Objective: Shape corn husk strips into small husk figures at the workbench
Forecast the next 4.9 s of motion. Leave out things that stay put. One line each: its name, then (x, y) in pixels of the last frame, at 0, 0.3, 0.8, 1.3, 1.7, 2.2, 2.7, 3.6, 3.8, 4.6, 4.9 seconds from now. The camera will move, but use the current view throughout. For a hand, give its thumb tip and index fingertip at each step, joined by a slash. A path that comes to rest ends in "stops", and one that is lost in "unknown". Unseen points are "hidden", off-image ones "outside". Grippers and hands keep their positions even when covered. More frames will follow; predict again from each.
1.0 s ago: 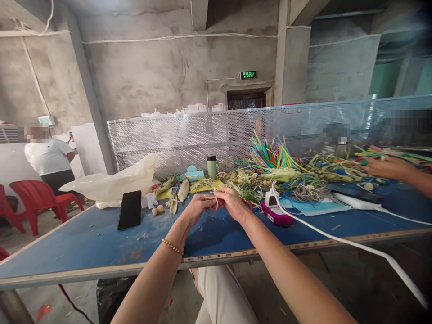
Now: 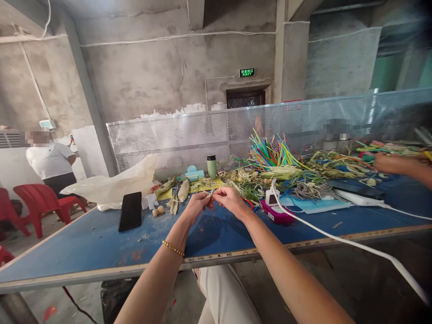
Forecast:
left hand: (215, 195)/(213, 203) (214, 196)/(212, 202) (214, 198)/(214, 201) (217, 198)/(215, 200) (217, 201)/(215, 201) (217, 198)/(218, 200) (213, 195)/(210, 195) (212, 196)/(212, 198) (210, 192)/(209, 195) (213, 195)/(210, 200) (212, 195)/(209, 200)
right hand: (213, 196)/(214, 198) (212, 198)/(213, 198) (213, 193)/(215, 196) (213, 193)/(217, 196) (214, 193)/(217, 196) (214, 191)/(217, 194) (219, 188)/(218, 190) (212, 193)/(210, 196) (216, 186)/(215, 194) (213, 198)/(214, 204) (210, 199)/(213, 204)

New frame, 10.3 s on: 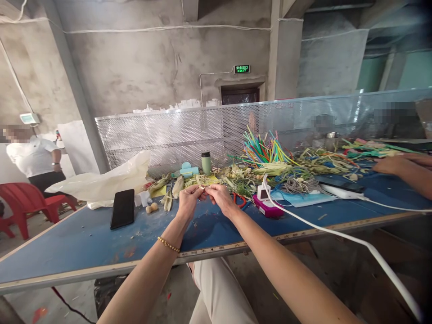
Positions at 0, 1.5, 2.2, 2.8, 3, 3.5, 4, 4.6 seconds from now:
small knotted corn husk strip: (203, 189) (202, 187) (207, 185) (204, 181) (204, 183) (203, 168) (200, 156) (200, 156)
left hand: (206, 187)/(206, 190) (207, 190)/(207, 196) (206, 185)/(209, 195) (210, 191)/(212, 193) (211, 193)/(211, 193) (199, 192)/(197, 192) (204, 164)/(204, 164) (202, 167)/(201, 171)
right hand: (206, 188)/(209, 196) (206, 183)/(206, 193) (207, 183)/(208, 188) (206, 180)/(210, 184) (206, 179)/(210, 183) (205, 169)/(209, 172) (200, 163)/(202, 165) (197, 164)/(199, 167)

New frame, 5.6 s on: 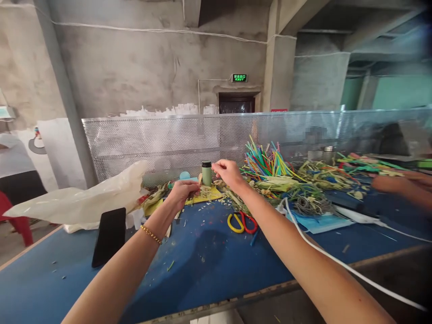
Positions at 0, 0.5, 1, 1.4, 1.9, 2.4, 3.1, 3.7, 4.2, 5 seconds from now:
small knotted corn husk strip: (200, 180) (205, 217) (209, 254) stops
wide tapered corn husk leaf: hidden hidden (229, 187) (212, 205) (207, 201) (208, 208) (214, 204) (209, 201) (209, 200) (204, 207)
left hand: (203, 186)/(200, 186) (202, 210)/(199, 212) (189, 221)/(190, 223) (189, 226)/(191, 230) (211, 210)/(205, 219) (213, 213)/(207, 218) (214, 212)/(209, 216) (209, 214)/(204, 220) (210, 210)/(207, 216) (209, 207)/(205, 216)
right hand: (212, 166)/(213, 172) (238, 193)/(236, 196) (231, 190)/(232, 196) (217, 207)/(220, 212) (207, 207)/(210, 211) (207, 209)/(211, 214) (215, 204)/(216, 210) (214, 214)/(214, 215) (213, 210)/(214, 212) (208, 213)/(210, 216)

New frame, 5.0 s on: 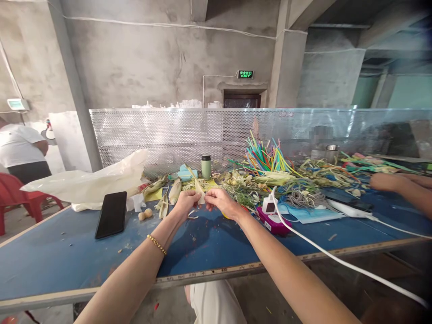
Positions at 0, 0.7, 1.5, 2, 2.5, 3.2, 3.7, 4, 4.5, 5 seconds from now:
wide tapered corn husk leaf: (200, 193) (203, 189) (207, 190) (209, 191) (215, 191) (212, 189) (217, 198) (212, 200) (201, 217) (202, 218)
left hand: (204, 193)/(200, 201) (206, 196)/(201, 204) (208, 198)/(205, 205) (211, 199)/(206, 206) (217, 201)/(212, 208) (213, 200)/(209, 207) (215, 213)/(210, 218) (208, 217)/(207, 221) (202, 236)/(205, 231) (199, 235)/(203, 240)
right hand: (203, 198)/(205, 201) (201, 195)/(206, 197) (203, 191)/(209, 194) (221, 180)/(222, 188) (219, 179)/(221, 187) (217, 180)/(219, 190) (219, 217)/(218, 223) (215, 215)/(214, 222) (208, 231)/(208, 234) (208, 234)/(210, 240)

